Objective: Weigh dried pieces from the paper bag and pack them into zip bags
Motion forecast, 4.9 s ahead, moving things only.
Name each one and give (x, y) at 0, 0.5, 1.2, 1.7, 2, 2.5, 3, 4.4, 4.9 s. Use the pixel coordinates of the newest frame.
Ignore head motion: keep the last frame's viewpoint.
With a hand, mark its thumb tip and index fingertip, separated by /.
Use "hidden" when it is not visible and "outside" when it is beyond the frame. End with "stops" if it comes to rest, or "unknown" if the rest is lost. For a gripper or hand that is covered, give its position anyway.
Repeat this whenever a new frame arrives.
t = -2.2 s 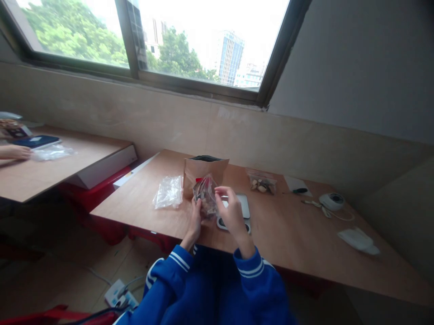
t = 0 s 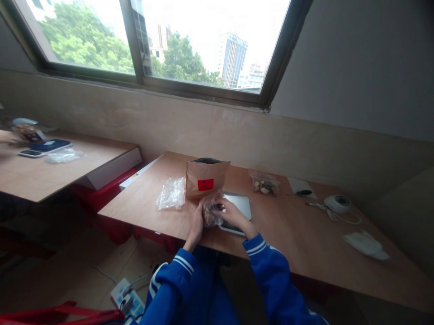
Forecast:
dark dried pieces: (219, 207) (226, 170) hidden hidden hidden hidden hidden hidden hidden
handful of dried pieces: hidden hidden hidden hidden hidden hidden (214, 211) (212, 159) (211, 162)
right hand: (214, 210)/(211, 207) (224, 174)/(226, 168) (218, 169)/(213, 165) (213, 210)/(209, 206) (212, 223)/(205, 211) (211, 227)/(209, 216) (212, 224)/(207, 209) (210, 164)/(209, 155) (208, 168)/(206, 159)

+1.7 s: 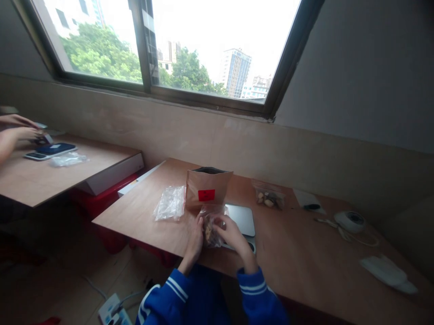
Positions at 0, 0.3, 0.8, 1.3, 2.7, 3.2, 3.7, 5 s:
clear zip bag: (213, 227) (216, 232) (214, 231) (213, 229) (210, 222) stops
handful of dried pieces: hidden hidden hidden (214, 225) (214, 169) (213, 172) (212, 174) hidden
right hand: (214, 224)/(210, 219) (212, 239)/(205, 225) (211, 243)/(209, 231) (212, 241)/(207, 223) (212, 174)/(211, 164) (210, 178)/(207, 168) (209, 180)/(206, 171) (215, 175)/(213, 177)

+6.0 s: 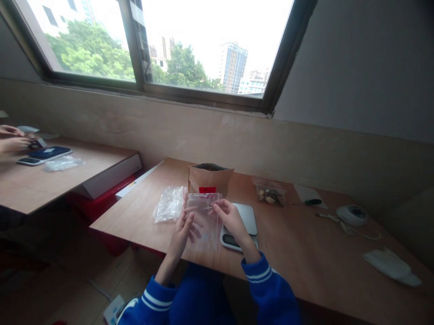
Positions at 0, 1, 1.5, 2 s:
clear zip bag: (203, 221) (172, 202) stops
clear zip bag: (271, 194) (265, 192) (280, 207) (246, 239)
left hand: (195, 214)/(196, 209) (169, 197)/(160, 187) (182, 209)/(182, 201) (233, 265)/(243, 275)
right hand: (213, 204)/(213, 207) (268, 188)/(269, 187) (286, 198)/(285, 200) (257, 240)/(251, 239)

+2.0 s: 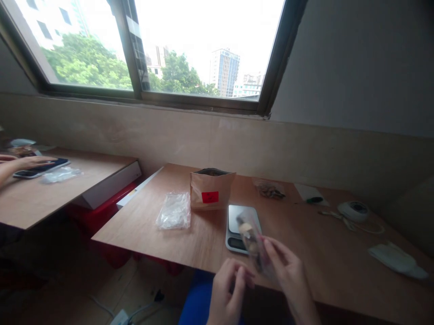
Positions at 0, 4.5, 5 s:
clear zip bag: (254, 242) (209, 227) (215, 230)
left hand: (242, 269)/(252, 279) (204, 218)/(213, 217) (206, 220)/(216, 218)
right hand: (264, 242)/(258, 241) (215, 182)/(212, 177) unknown

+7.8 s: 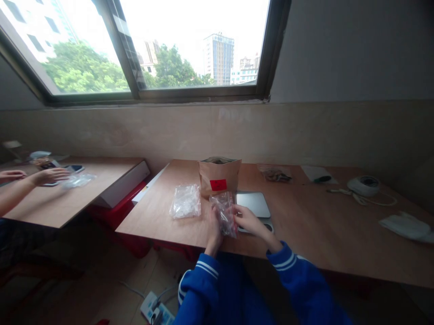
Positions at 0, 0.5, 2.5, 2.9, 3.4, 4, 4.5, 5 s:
clear zip bag: (224, 214) (230, 220) (228, 207) (228, 208) (226, 208) (230, 208) (245, 204) (220, 218)
small dark dried piece: hidden hidden (240, 208) (242, 200) (219, 151) hidden hidden hidden
right hand: (229, 218)/(227, 214) (228, 223)/(225, 220) (234, 205)/(235, 209) (244, 199)/(245, 202) (225, 149)/(225, 151) (246, 205)/(246, 203) (253, 211)/(261, 202) (232, 224)/(235, 209)

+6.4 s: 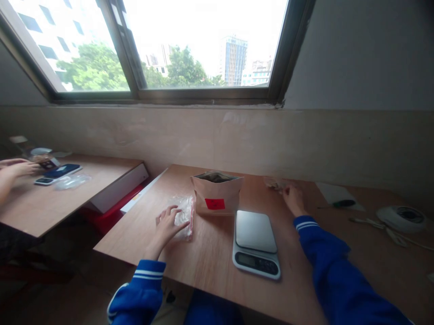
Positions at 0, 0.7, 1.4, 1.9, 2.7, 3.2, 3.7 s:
clear zip bag with dried pieces: (283, 189) (256, 302) (227, 265) (223, 265) (263, 296) (226, 232) (221, 241)
left hand: (186, 219)/(182, 211) (239, 276)/(237, 254) (237, 298)/(233, 260) (232, 273)/(234, 284) (231, 276)/(232, 295) (211, 223)/(224, 222) unknown
right hand: (287, 190)/(285, 191) (285, 263)/(280, 257) (241, 272)/(234, 264) (233, 285)/(230, 279) (293, 278)/(288, 273) (245, 229)/(252, 225) (233, 239)/(223, 235)

